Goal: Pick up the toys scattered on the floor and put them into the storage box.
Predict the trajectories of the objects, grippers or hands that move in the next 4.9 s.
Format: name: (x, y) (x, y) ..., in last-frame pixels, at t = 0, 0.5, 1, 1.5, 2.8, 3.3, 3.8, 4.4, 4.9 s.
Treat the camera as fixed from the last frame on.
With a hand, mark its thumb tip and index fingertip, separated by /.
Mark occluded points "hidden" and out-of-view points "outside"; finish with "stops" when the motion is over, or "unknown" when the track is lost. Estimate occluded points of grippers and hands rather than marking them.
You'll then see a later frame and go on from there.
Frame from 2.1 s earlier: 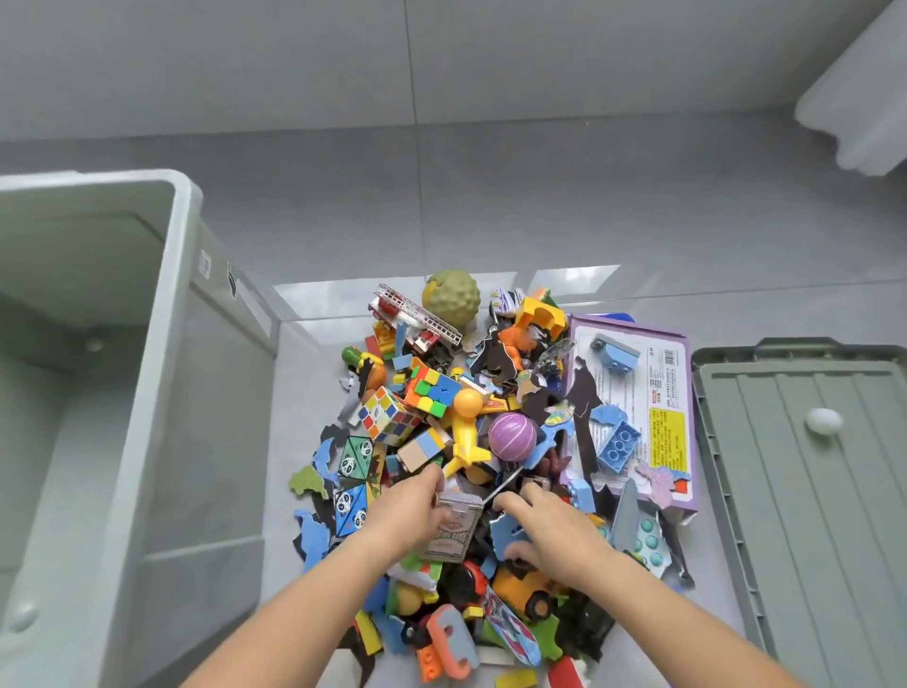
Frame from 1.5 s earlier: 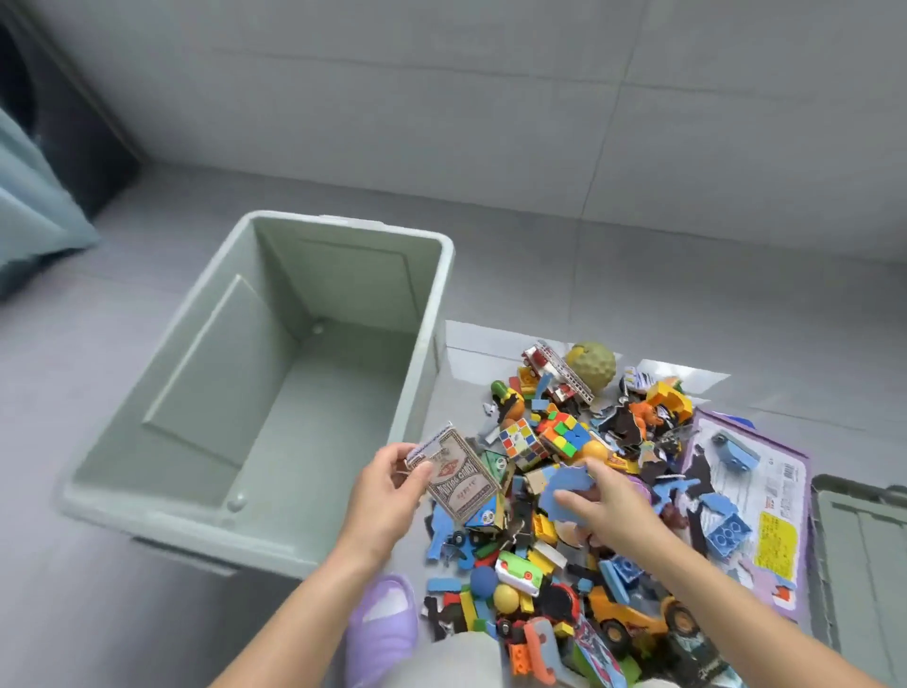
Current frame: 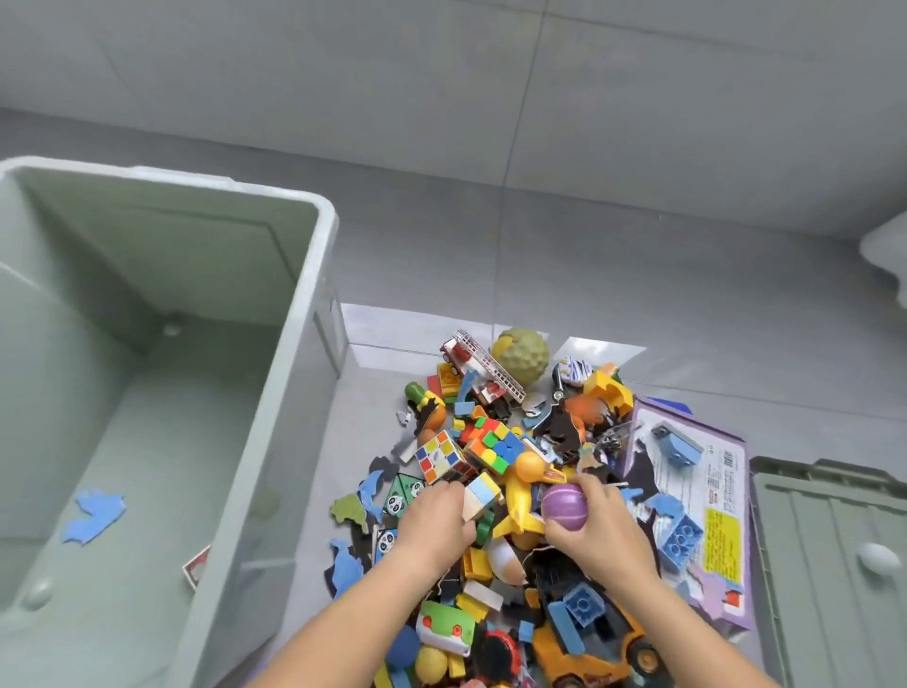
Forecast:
beige, blue and yellow block stack: (479, 495) (201, 485) (95, 553) stops
small purple basketball: (564, 506) (226, 498) (205, 434) stops
white-edged Rubik's cube: (442, 458) (442, 458) (447, 454) (455, 456) (120, 508) (130, 513) (148, 523) (184, 510) (184, 510)
bright stickerless Rubik's cube: (493, 444) (493, 444) (493, 444) (492, 441) (179, 490) (168, 505) (176, 489) (124, 465) (138, 589)
left hand: (472, 514)/(460, 505) (85, 585)/(78, 536) (437, 487)/(430, 481) (458, 474)/(439, 433) outside/(8, 572) (66, 584)/outside (141, 564)/(93, 482) (90, 516)/(16, 471) (146, 503)/(111, 452)
right hand: (542, 520)/(563, 479) (148, 553)/(183, 456) (545, 503)/(563, 462) (488, 454)/(505, 426) (147, 490)/(157, 508) (118, 592)/(133, 497) (105, 517)/(147, 468) (81, 449)/(61, 460) (504, 488)/(496, 483)

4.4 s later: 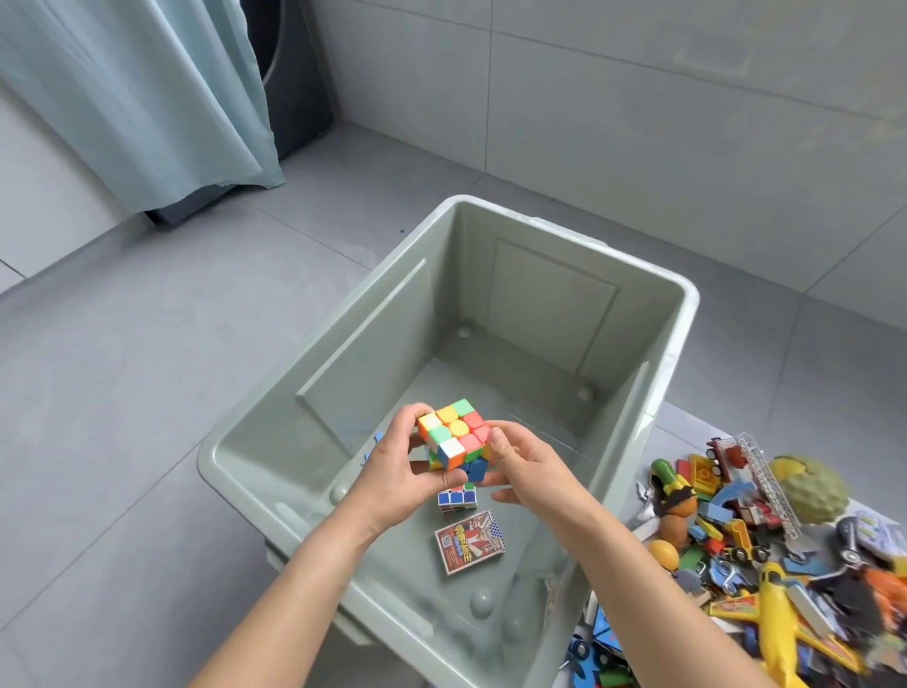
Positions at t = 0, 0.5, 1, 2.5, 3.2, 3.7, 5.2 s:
bright stickerless Rubik's cube: (455, 436) (423, 528) stops
green and white toy bus: outside outside outside (410, 573) (451, 588) stops
orange and black toy truck: outside outside outside (484, 536) (516, 512) stops
red toy watch with blue strap: hidden outside outside hidden hidden outside (473, 552)
left hand: (463, 473)/(439, 421) (500, 483)/(485, 431) outside (412, 547)/(411, 515) outside outside (734, 620)/(740, 572)
right hand: (488, 425)/(469, 427) (854, 651)/(835, 638) outside (487, 526)/(486, 492) (756, 672)/(739, 636) outside (694, 514)/(698, 500)

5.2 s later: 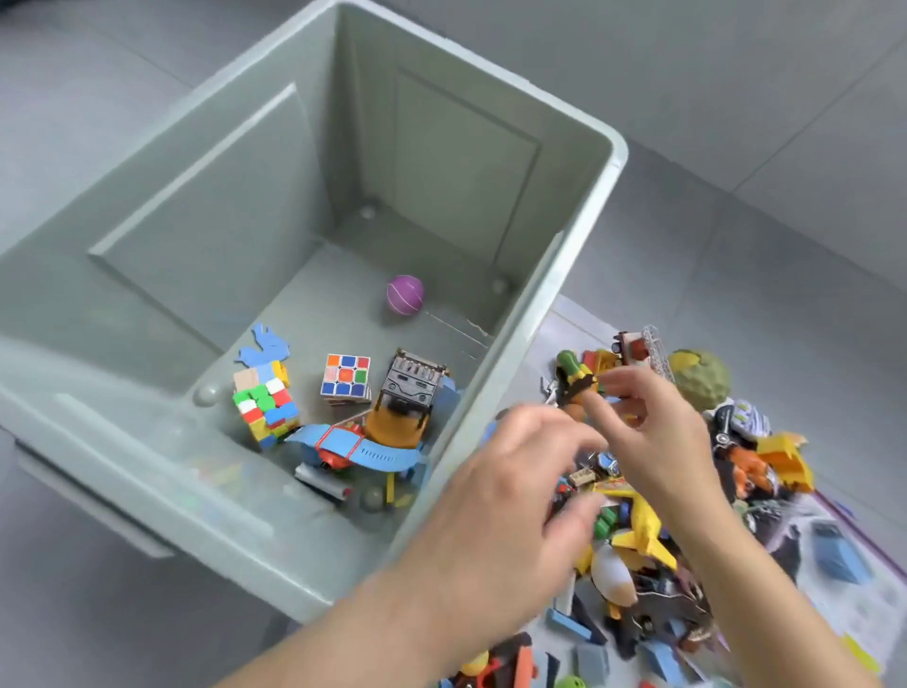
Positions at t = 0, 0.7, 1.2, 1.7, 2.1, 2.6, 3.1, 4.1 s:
small blue toy car: hidden (474, 544) (496, 541) (311, 335) (330, 358) (354, 385) hidden hidden
blue and green panda puzzle cubes: hidden (509, 464) (599, 501) (503, 313) (409, 409) hidden hidden (344, 391)
small orange ball: (557, 441) (557, 441) (557, 441) (557, 441) (557, 441) (509, 453) (526, 408) (573, 286)
bunch of green and dark flat animal pieces: (484, 453) (484, 453) (484, 453) (484, 453) (484, 453) (484, 453) (484, 455) (545, 438)
left hand: (603, 493)/(618, 442) (479, 556)/(470, 504) (499, 550)/(501, 525) (347, 353)/(335, 314) (336, 376)/(326, 338) (490, 410)/(480, 346) (470, 391)/(453, 382) (460, 548)/(442, 463)
right hand: (585, 393)/(592, 379) (503, 496)/(491, 463) (563, 525)/(585, 489) (437, 389)/(469, 311) (391, 380)/(386, 347) (485, 487)/(513, 436) (479, 468)/(480, 435) (566, 394)/(566, 379)

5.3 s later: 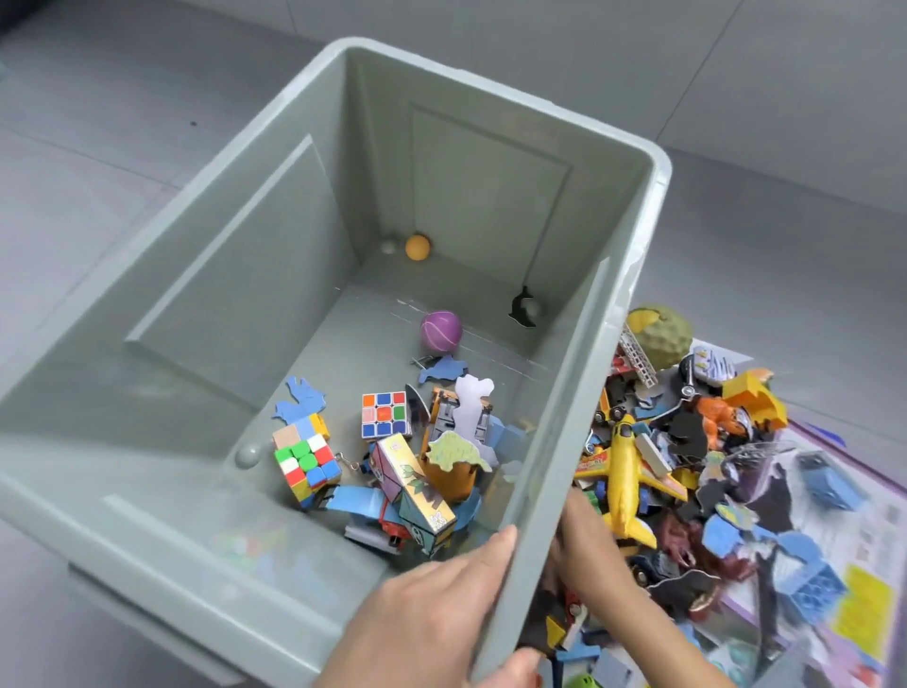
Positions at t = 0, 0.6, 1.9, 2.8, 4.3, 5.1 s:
red toy car with small figure: hidden (565, 586) (674, 439) (466, 486) (466, 486) hidden
white egg-shaped toy and green toy car: (603, 560) (603, 560) hidden hidden (616, 353) (482, 397)
left hand: (565, 658)/(556, 512) (442, 461)/(413, 473) (373, 293)/(355, 242) (399, 317)/(384, 261) (387, 350)/(361, 284) (421, 347)/(406, 277)
right hand: (526, 510)/(532, 501) (423, 432)/(431, 367) (624, 438)/(647, 410) (557, 620)/(541, 537) (610, 448)/(627, 274) (701, 490)/(748, 445)

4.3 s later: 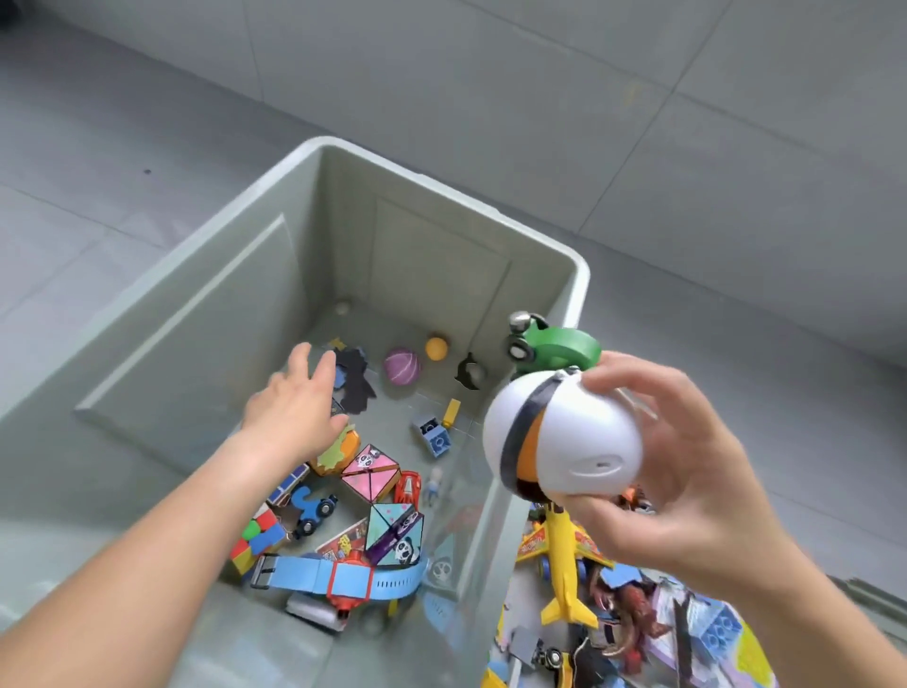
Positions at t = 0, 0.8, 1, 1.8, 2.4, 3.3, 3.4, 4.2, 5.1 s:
white egg-shaped toy and green toy car: (561, 430) (444, 456) stops
yellow toy airplane: (563, 560) (563, 560) (575, 544) (477, 444) (415, 507) stops
reddish-brown toy dinosaur: (636, 617) (636, 617) (636, 617) (636, 617) (636, 617) (604, 617) (600, 616) (527, 432) (321, 525)
blue studded building brick: (717, 631) (717, 631) (717, 631) (717, 631) (717, 631) (650, 614) (645, 617) (570, 514) (368, 414)
left hand: (349, 411)/(327, 347) (385, 410)/(374, 345) (380, 418)/(374, 352) (316, 347)/(283, 281) (457, 406)/(434, 340) (618, 643)/(636, 595) (609, 641)/(633, 600) (652, 573)/(663, 500) outside
right hand: (563, 510)/(575, 387) (624, 540)/(659, 498) (548, 570)/(591, 508) (435, 498)/(438, 396) (700, 488)/(715, 456) (644, 684)/(643, 627) outside/(640, 630) (660, 637)/(656, 575) outside

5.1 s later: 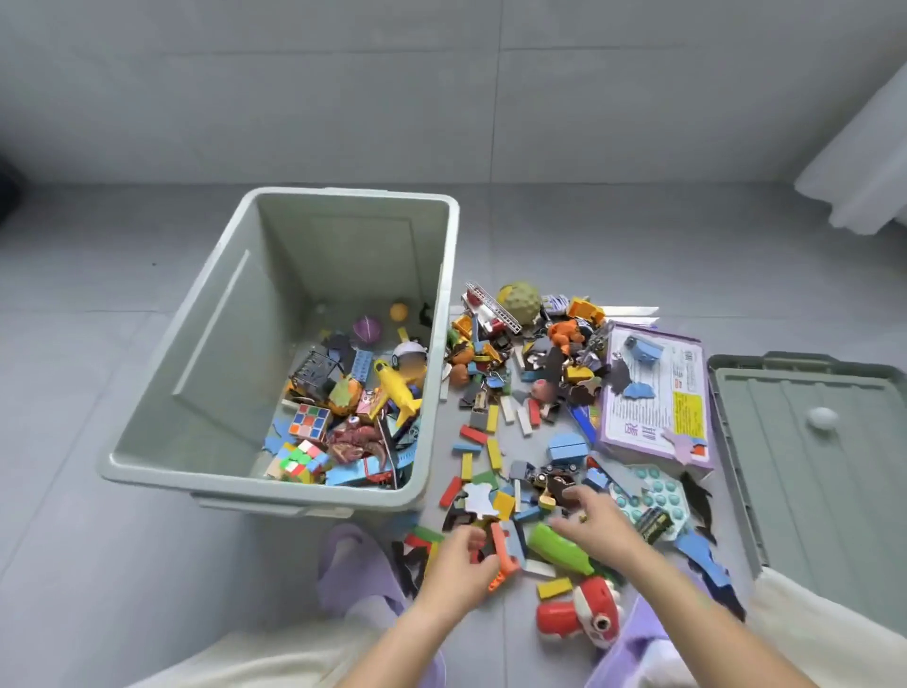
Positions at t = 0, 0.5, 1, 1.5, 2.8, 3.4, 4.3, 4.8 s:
handful of small toys with salmon and blue piece: (499, 553) (498, 562) (492, 560) (548, 471) (367, 449) stops
left hand: (499, 556)/(498, 542) (453, 547)/(415, 545) (478, 525)/(461, 515) (528, 443)/(512, 428) (422, 447)/(417, 427) (484, 659)/(454, 643) (421, 528)/(415, 529) (501, 543)/(479, 514)
right hand: (546, 523)/(559, 498) (485, 564)/(524, 536) (475, 532)/(488, 527) (534, 469)/(539, 449) (503, 442)/(499, 434) outside (530, 592)/(533, 579) (551, 612)/(563, 639)

